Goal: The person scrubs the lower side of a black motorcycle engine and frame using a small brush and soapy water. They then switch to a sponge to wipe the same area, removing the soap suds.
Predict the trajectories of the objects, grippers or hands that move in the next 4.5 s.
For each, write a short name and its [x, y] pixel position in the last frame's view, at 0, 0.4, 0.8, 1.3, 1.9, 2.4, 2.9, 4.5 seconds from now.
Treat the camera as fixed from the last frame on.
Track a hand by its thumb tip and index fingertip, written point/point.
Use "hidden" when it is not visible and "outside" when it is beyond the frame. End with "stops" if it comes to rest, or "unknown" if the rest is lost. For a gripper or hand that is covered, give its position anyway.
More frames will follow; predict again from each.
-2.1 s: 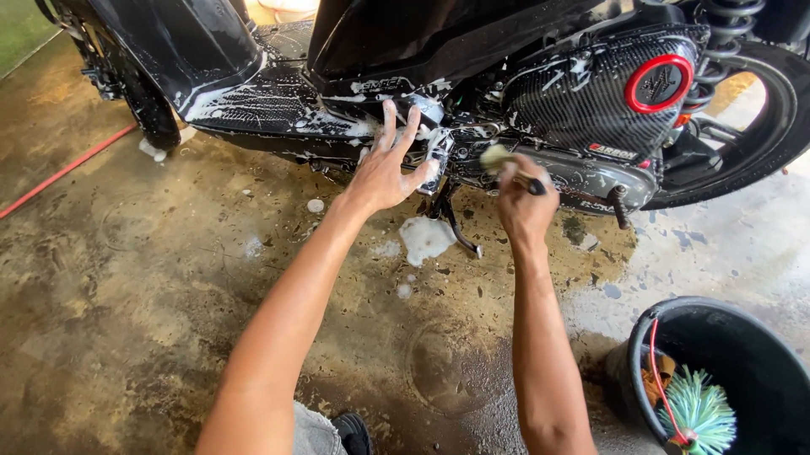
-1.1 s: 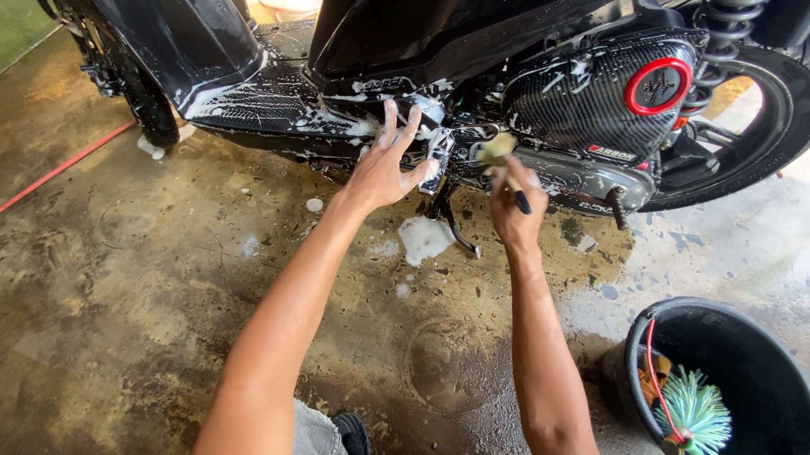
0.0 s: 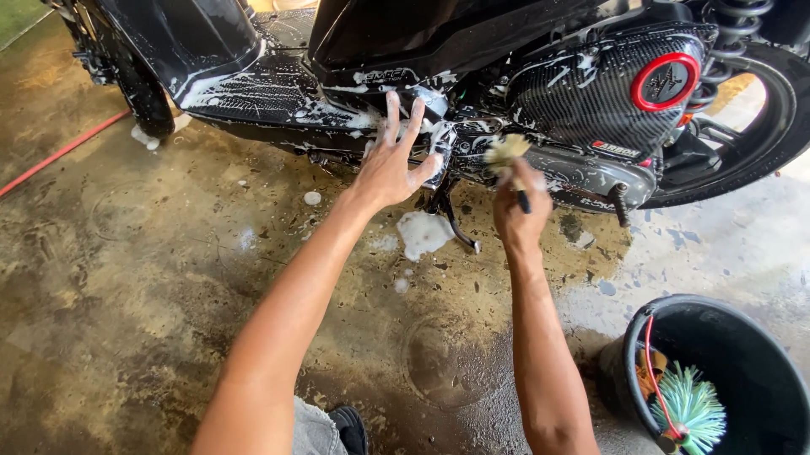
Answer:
small wooden brush with black handle tip: [514, 173] [496, 180] [485, 190] [446, 230] [428, 226] [430, 214] [421, 217] [440, 207]
left hand: [436, 153]/[423, 95] [448, 162]/[425, 107] [403, 194]/[404, 148] [394, 192]/[399, 155] [378, 212]/[387, 176] [376, 216]/[382, 180] [373, 218]/[381, 177] [380, 224]/[389, 182]
right hand: [506, 169]/[504, 157] [492, 174]/[492, 165] [478, 185]/[478, 170] [444, 232]/[441, 219] [437, 230]/[439, 219] [449, 213]/[437, 207] [454, 205]/[438, 195] [448, 205]/[455, 188]

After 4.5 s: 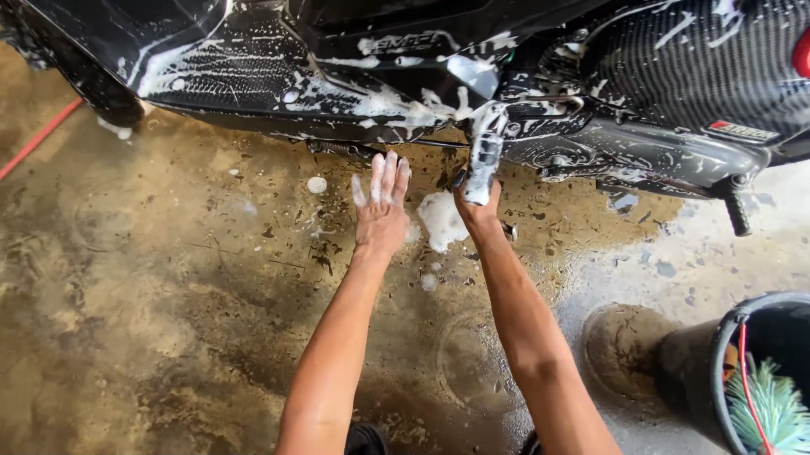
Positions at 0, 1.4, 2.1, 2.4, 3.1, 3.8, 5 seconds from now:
small wooden brush with black handle tip: [459, 179] [458, 179] [456, 207] [455, 217] [467, 218] [465, 207] [501, 188]
left hand: [393, 211]/[401, 160] [412, 206]/[400, 162] [406, 186]/[428, 151] [416, 188]/[429, 149] [452, 183]/[434, 139] [420, 192]/[431, 163] [428, 196]/[429, 175]
right hand: [469, 176]/[476, 155] [457, 190]/[460, 196] [451, 205]/[465, 211] [456, 220]/[467, 209] [466, 217]/[471, 213] [467, 211]/[472, 206] [503, 183]/[499, 186]

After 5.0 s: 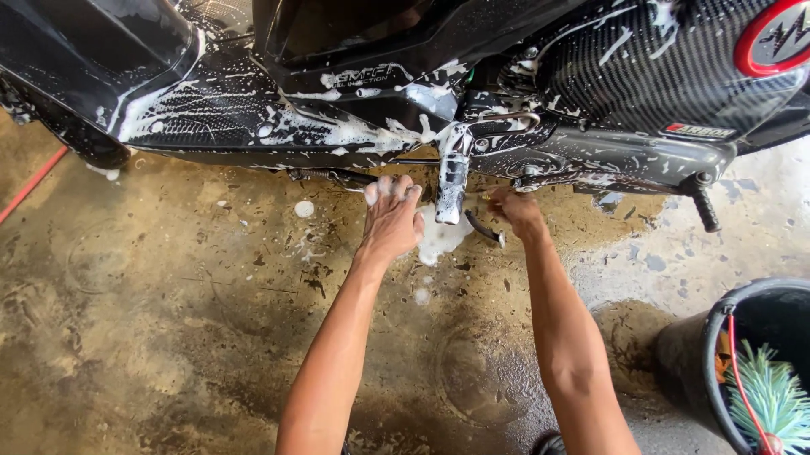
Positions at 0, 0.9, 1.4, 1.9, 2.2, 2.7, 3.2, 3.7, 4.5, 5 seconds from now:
small wooden brush with black handle tip: [494, 198] hidden hidden hidden hidden hidden [499, 215] [501, 214] [500, 219] [507, 228]
left hand: [417, 216]/[417, 194] [419, 217]/[417, 195] [420, 218]/[416, 195] [419, 217]/[415, 197] [417, 216]/[415, 197] [420, 215]/[417, 194] [420, 217]/[415, 196] [422, 216]/[415, 196] [423, 217]/[418, 194] [432, 185]/[432, 169]
right hand: [494, 193]/[491, 196] [495, 176]/[491, 179] [488, 183]/[480, 182] [490, 177]/[486, 177] [493, 181]/[500, 183] [490, 191]/[490, 197] [488, 210]/[494, 220] [493, 218]/[504, 228] [487, 219]/[498, 234] [498, 234]/[503, 242]

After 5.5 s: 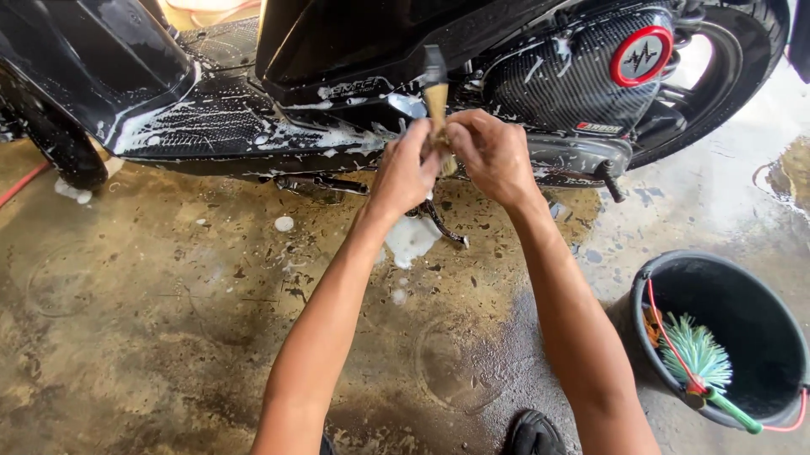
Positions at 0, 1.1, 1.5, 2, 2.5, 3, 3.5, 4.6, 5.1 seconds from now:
small wooden brush with black handle tip: [438, 107] [621, 266] [603, 266] [568, 218] [406, 148] [358, 176] [373, 207] [369, 237] [341, 210]
orange shaggy sponge: [653, 325] [653, 325] [608, 337] [670, 242] [491, 141] [459, 172] [437, 198] [421, 213] [413, 213]
left hand: [448, 153]/[444, 136] [630, 279]/[632, 277] [616, 281]/[617, 275] [589, 238]/[577, 243] [433, 169]/[419, 170] [375, 185]/[373, 187] [383, 216]/[378, 213] [370, 239]/[368, 235] [371, 209]/[370, 195]
right hand: [444, 131]/[442, 127] [610, 338]/[622, 322] [581, 331]/[579, 328] [668, 238]/[659, 209] [461, 148]/[467, 127] [448, 182]/[442, 161] [426, 195]/[428, 202] [419, 236]/[424, 236] [410, 216]/[406, 210]

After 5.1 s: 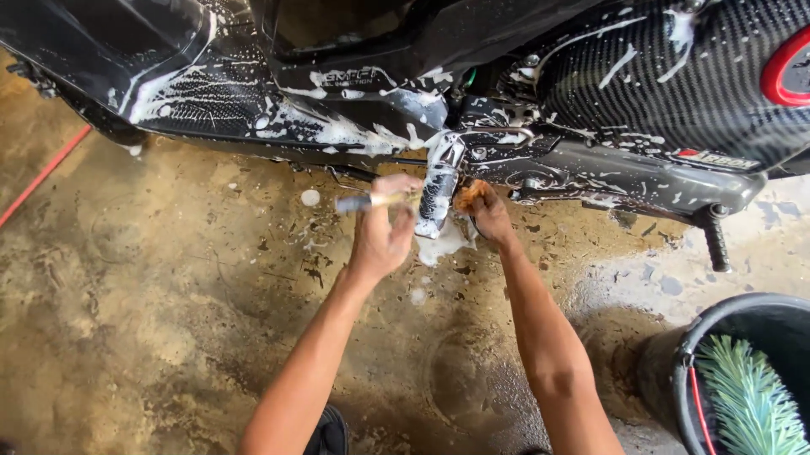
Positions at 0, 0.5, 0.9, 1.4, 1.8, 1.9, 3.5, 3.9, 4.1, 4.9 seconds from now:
small wooden brush with black handle tip: [380, 200] [424, 136] [377, 177] [333, 156] [344, 194] [349, 199] [358, 186] [363, 177] [362, 164] [407, 120]
orange shaggy sponge: [472, 196] [470, 205] [452, 199] [456, 201] [454, 217] [450, 209] [467, 192] [473, 212] [471, 246] [447, 190]
left hand: [416, 201]/[415, 184] [441, 204]/[418, 165] [378, 184]/[375, 180] [361, 167]/[351, 154] [348, 190]/[347, 187] [356, 192]/[348, 191] [367, 183]/[359, 180] [370, 177]/[364, 173] [370, 165]/[370, 163] [389, 129]/[392, 115]
right hand: [469, 195]/[466, 186] [467, 225]/[467, 214] [442, 215]/[462, 203] [454, 211]/[461, 206] [454, 232]/[466, 223] [455, 219]/[464, 213] [464, 204]/[466, 204] [473, 227]/[483, 222] [491, 246]/[496, 244] [441, 185]/[444, 198]

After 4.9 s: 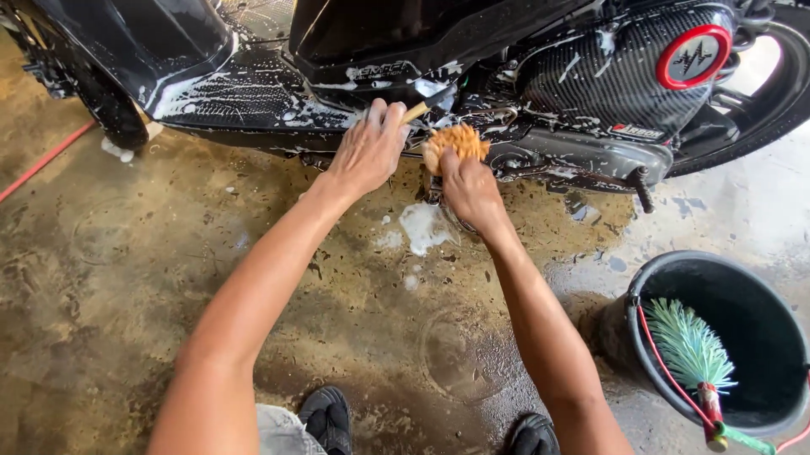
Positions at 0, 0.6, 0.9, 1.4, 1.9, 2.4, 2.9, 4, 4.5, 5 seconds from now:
small wooden brush with black handle tip: [413, 114] [382, 111] [384, 112] [384, 110] [384, 112] [391, 121] [452, 114] [457, 122] stops
orange shaggy sponge: [457, 147] [455, 114] [485, 103] [495, 118] [539, 133] [525, 128] [545, 132] [548, 138] [588, 155] [573, 158]
left hand: [399, 119]/[401, 110] [375, 118]/[373, 109] [375, 119]/[372, 111] [374, 121]/[375, 114] [374, 119]/[375, 117] [387, 125]/[388, 125] [435, 118]/[452, 89] [424, 137]/[457, 94] stops
right hand: [441, 160]/[440, 175] [467, 114]/[474, 105] [497, 113]/[494, 116] [496, 132]/[498, 136] [493, 135]/[517, 109] [491, 144]/[501, 112] [514, 145]/[535, 126] [513, 143]/[522, 132] [579, 166]/[574, 166] [569, 175]/[567, 164]

